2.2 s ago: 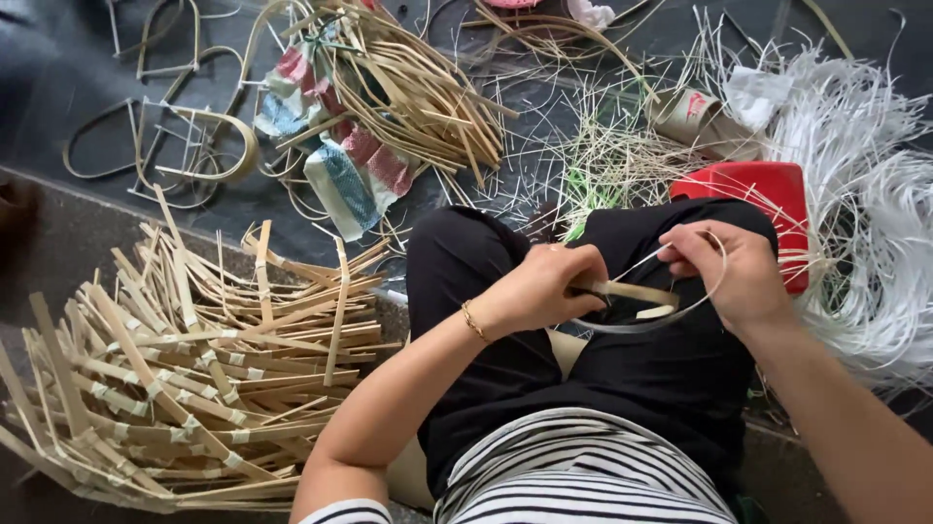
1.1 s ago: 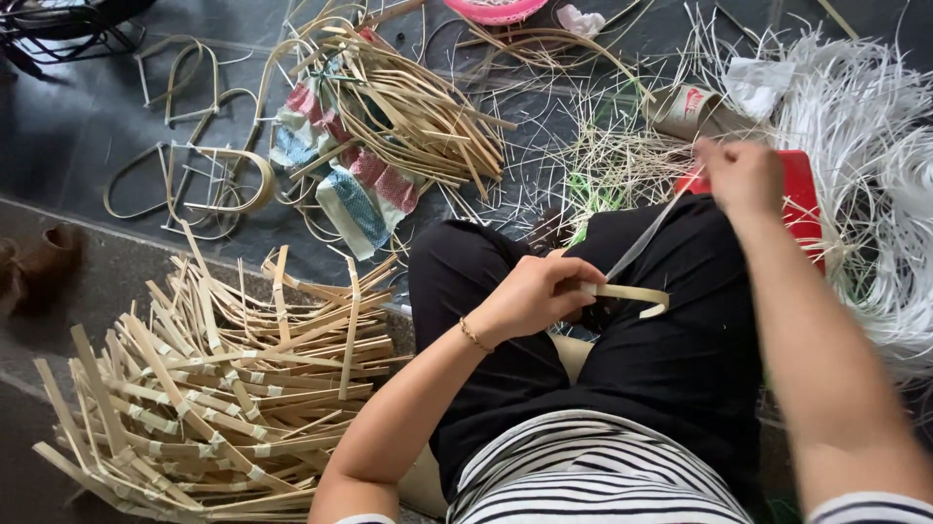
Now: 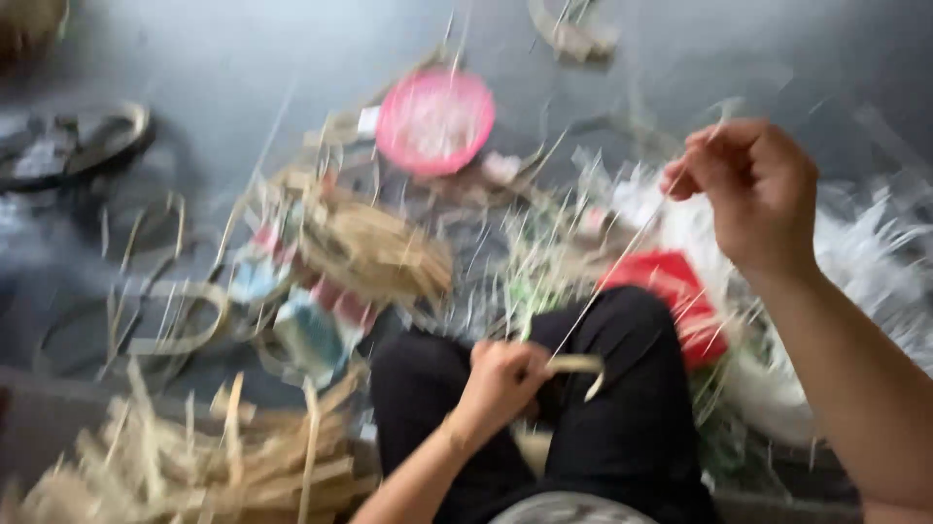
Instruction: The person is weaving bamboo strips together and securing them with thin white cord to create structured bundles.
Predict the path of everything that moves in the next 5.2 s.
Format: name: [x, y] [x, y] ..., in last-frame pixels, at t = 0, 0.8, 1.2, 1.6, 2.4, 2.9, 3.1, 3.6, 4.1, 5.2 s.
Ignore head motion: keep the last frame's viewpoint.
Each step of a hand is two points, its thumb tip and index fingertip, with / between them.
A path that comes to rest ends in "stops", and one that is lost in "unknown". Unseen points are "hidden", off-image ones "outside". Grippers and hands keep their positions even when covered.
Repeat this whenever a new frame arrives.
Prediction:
bent bamboo strip: [566, 364] [549, 372] [532, 390] [528, 394] [525, 396] [528, 397] [529, 397] [539, 368] [548, 355] [571, 378]
thin white cord: [620, 262] [699, 465] [551, 329] [536, 270] [547, 272] [559, 274] [598, 320] [520, 320] [579, 440] hidden
left hand: [549, 373]/[540, 368] [545, 387]/[532, 367] [552, 407]/[530, 376] [557, 407]/[529, 377] [553, 410]/[525, 378] [554, 411]/[527, 381] [554, 411]/[528, 380] [536, 365]/[507, 348] [526, 356]/[503, 336] [557, 344]/[567, 331]
right hand: [685, 157]/[689, 167] [563, 346]/[551, 337] [545, 377]/[544, 361] [537, 382]/[542, 376] [545, 391]/[542, 381] [544, 390]/[543, 383] [547, 388]/[544, 383] [544, 375]/[545, 360] [602, 473]/[584, 455] [574, 349]/[570, 338]

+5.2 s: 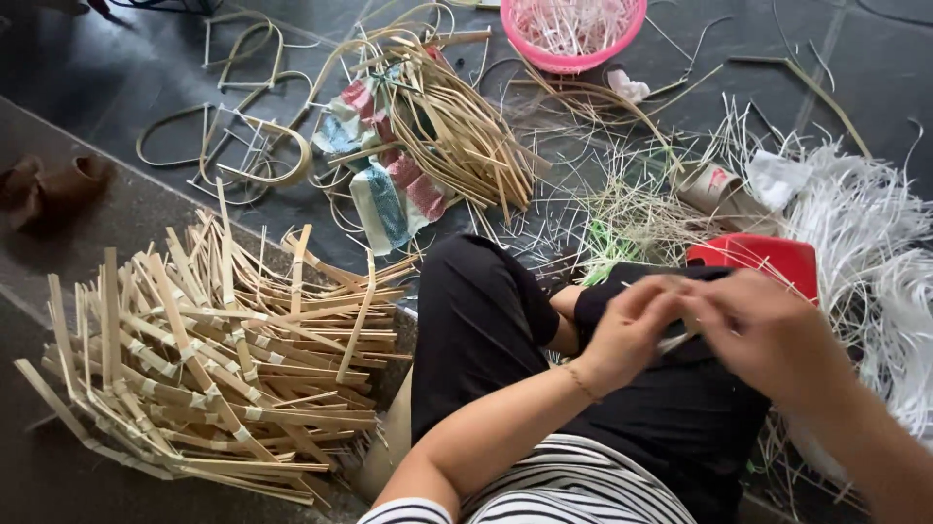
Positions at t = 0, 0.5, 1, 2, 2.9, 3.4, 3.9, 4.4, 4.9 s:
bent bamboo strip: [675, 335] [653, 200] [569, 256] [605, 296] [615, 297] [618, 301] [613, 320] [616, 327] [606, 334]
thin white cord: hidden hidden hidden [636, 380] [576, 311] [610, 370] [677, 365] [634, 342] [668, 324]
left hand: [669, 296]/[685, 287] [622, 241]/[642, 209] [546, 279]/[559, 267] [593, 321]/[587, 303] [593, 318]/[593, 301] [591, 322]/[596, 312] [590, 332]/[597, 321] [600, 341]/[609, 328] [594, 340]/[605, 331]

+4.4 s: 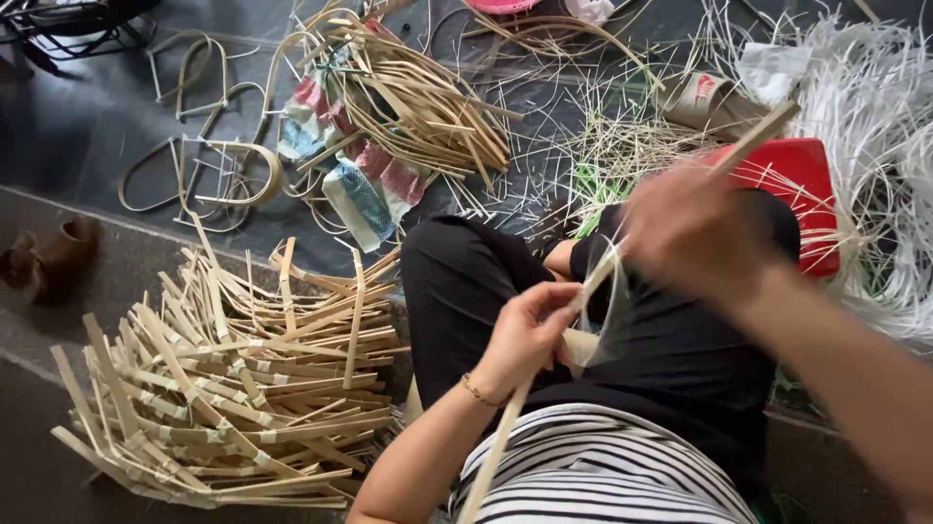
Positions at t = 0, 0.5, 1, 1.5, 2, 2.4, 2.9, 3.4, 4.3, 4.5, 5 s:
bent bamboo strip: [586, 291] [579, 300] [602, 287] [602, 298] [561, 323] [544, 329] [459, 288] [593, 225] [624, 218] [619, 248] [554, 263]
thin white cord: [615, 298] [651, 270] [686, 243] [697, 255] [683, 277] [681, 286] [709, 278] [644, 254] [807, 179] [737, 148] [614, 227]
green-handled scissors: hidden hidden [777, 498] [761, 516] [713, 415] [659, 392] [665, 406] stops
left hand: [571, 310]/[581, 293] [567, 309]/[579, 296] [590, 299]/[603, 283] [589, 308]/[601, 291] [544, 329]/[559, 312] [529, 336]/[545, 319] [448, 295]/[468, 275] [598, 257]/[603, 248] [613, 245]/[616, 231] [594, 272]/[601, 242] [539, 273]/[545, 255]
right hand: [623, 239]/[630, 231] [732, 210]/[712, 195] [729, 506]/[744, 464] outside/[764, 479] [704, 446]/[716, 398] [641, 422]/[664, 364] [674, 353]/[659, 318] [687, 252]/[679, 239] [761, 181]/[745, 176] [708, 149]/[705, 142] [593, 233]/[596, 224]

